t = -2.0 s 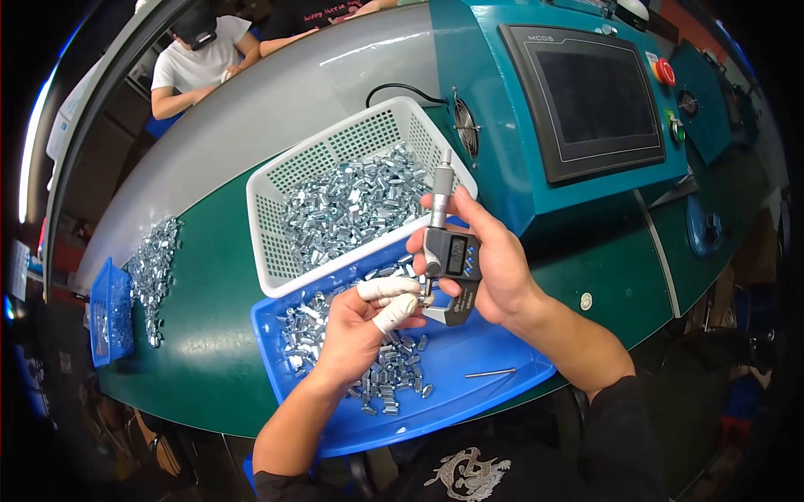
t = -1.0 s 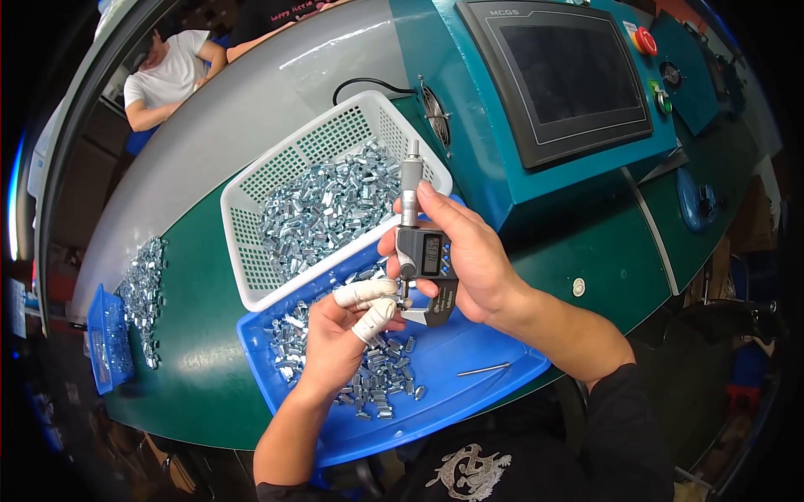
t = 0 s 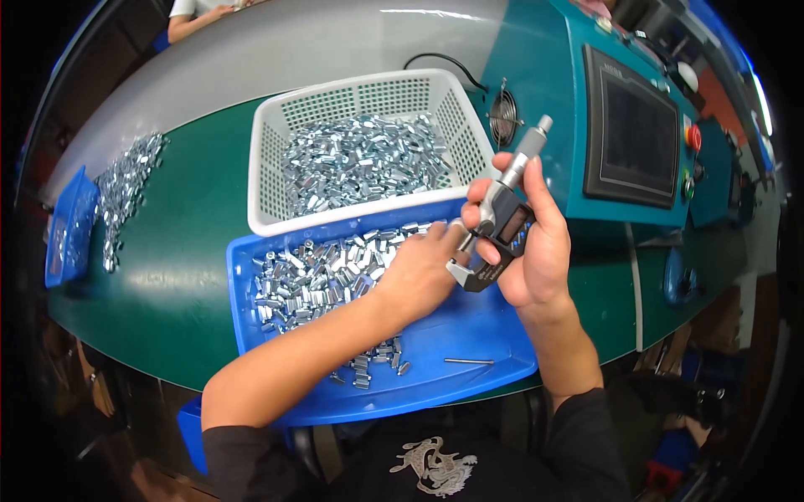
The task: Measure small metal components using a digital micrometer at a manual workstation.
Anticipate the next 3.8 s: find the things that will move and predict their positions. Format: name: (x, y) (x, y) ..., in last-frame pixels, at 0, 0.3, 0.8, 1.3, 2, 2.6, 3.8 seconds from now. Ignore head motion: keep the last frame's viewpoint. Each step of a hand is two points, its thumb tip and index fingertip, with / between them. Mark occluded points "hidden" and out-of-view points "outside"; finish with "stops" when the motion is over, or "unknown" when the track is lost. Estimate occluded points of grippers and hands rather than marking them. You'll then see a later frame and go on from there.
digital micrometer: (504, 216) (495, 228) (485, 231) (481, 232) stops
small silver metal component: hidden hidden (427, 246) (438, 271) (434, 270) (357, 191) hidden
left hand: (455, 268)/(461, 251) (449, 260)/(451, 253) (426, 255)/(428, 246) (427, 275)/(432, 257) (424, 276)/(430, 259) (370, 213)/(365, 190) (419, 266)/(424, 250)
right hand: (544, 164)/(498, 160) (533, 176)/(491, 175) (518, 173)/(475, 178) (521, 174)/(466, 169) (513, 171)/(472, 179) (513, 168)/(468, 173) (512, 172)/(463, 174)

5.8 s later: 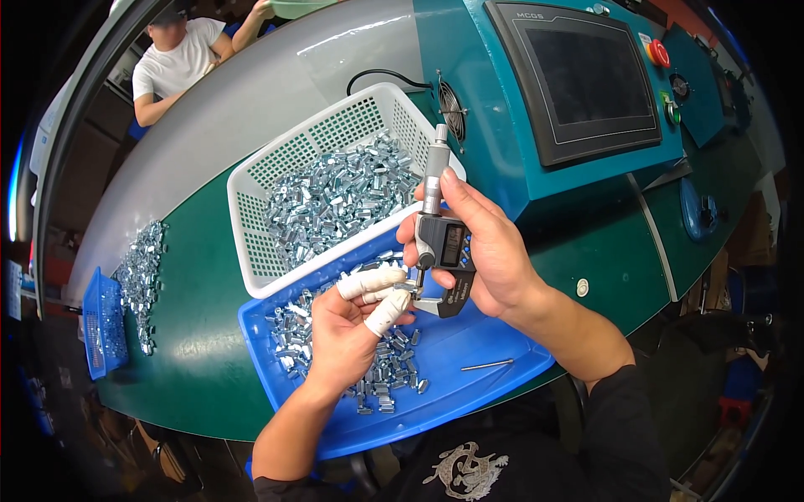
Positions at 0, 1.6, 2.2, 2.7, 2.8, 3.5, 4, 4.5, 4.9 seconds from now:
digital micrometer: (442, 242) (440, 242) (442, 242) (442, 244) (443, 246) (442, 244) (435, 250) (433, 247) (420, 251)
small silver metal component: hidden (406, 278) (410, 277) (409, 291) (408, 291) (410, 290) (342, 244) hidden hidden
left hand: (401, 298)/(402, 273) (403, 301)/(402, 280) (393, 289)/(397, 264) (401, 300)/(404, 277) (403, 301)/(406, 278) (402, 297)/(406, 272) (343, 257)/(336, 232) (421, 285)/(423, 264) (426, 271)/(422, 254)
right hand: (454, 170)/(419, 192) (453, 175)/(416, 187) (457, 171)/(415, 187) (460, 174)/(407, 191) (459, 176)/(409, 193) (453, 173)/(417, 191) (445, 184)/(407, 202) (452, 175)/(405, 193) (441, 173)/(400, 204)

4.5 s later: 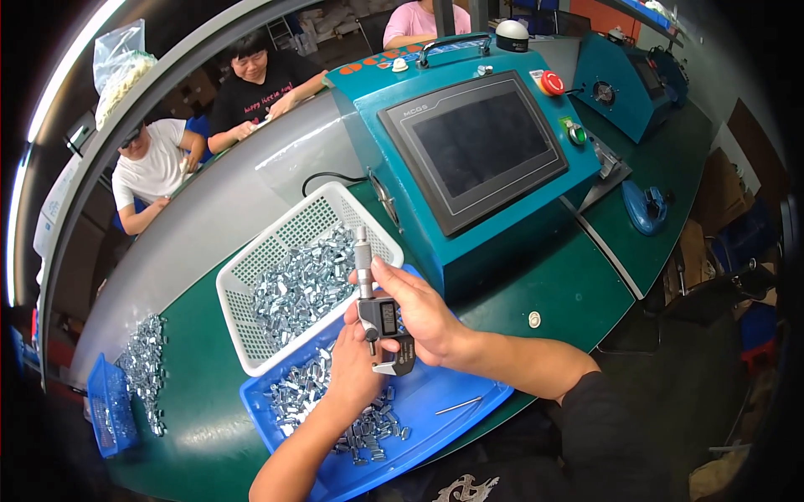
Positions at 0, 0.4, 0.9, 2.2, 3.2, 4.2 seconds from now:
digital micrometer: (379, 318) (369, 323) (392, 306) (389, 310) stops
left hand: (388, 350)/(386, 333) (382, 338)/(383, 325) (372, 357)/(359, 349) (368, 363)/(367, 344) (368, 358)/(366, 343) (370, 356)/(366, 342)
right hand: (382, 259)/(352, 279) (372, 260)/(348, 289) (395, 246)/(365, 273) (391, 254)/(360, 272) (383, 259)/(357, 279) (386, 261)/(358, 281)

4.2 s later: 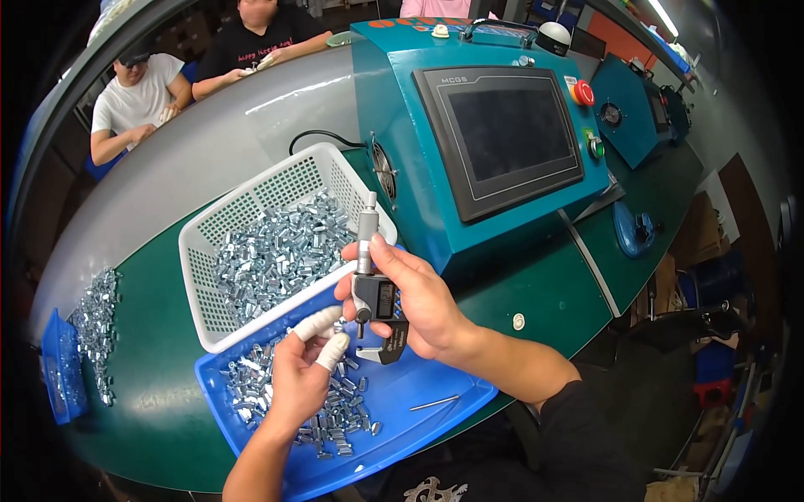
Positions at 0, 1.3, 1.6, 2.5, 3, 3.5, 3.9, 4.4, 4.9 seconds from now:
small silver metal component: (340, 325) (355, 335) (351, 338) hidden hidden hidden hidden hidden hidden
left hand: (346, 339)/(341, 324) (347, 343)/(350, 326) (344, 347)/(347, 329) (339, 350)/(332, 339) (350, 345)/(343, 333) (340, 345)/(340, 318) (348, 351)/(350, 327) (344, 354)/(346, 330) (239, 293)/(214, 264)

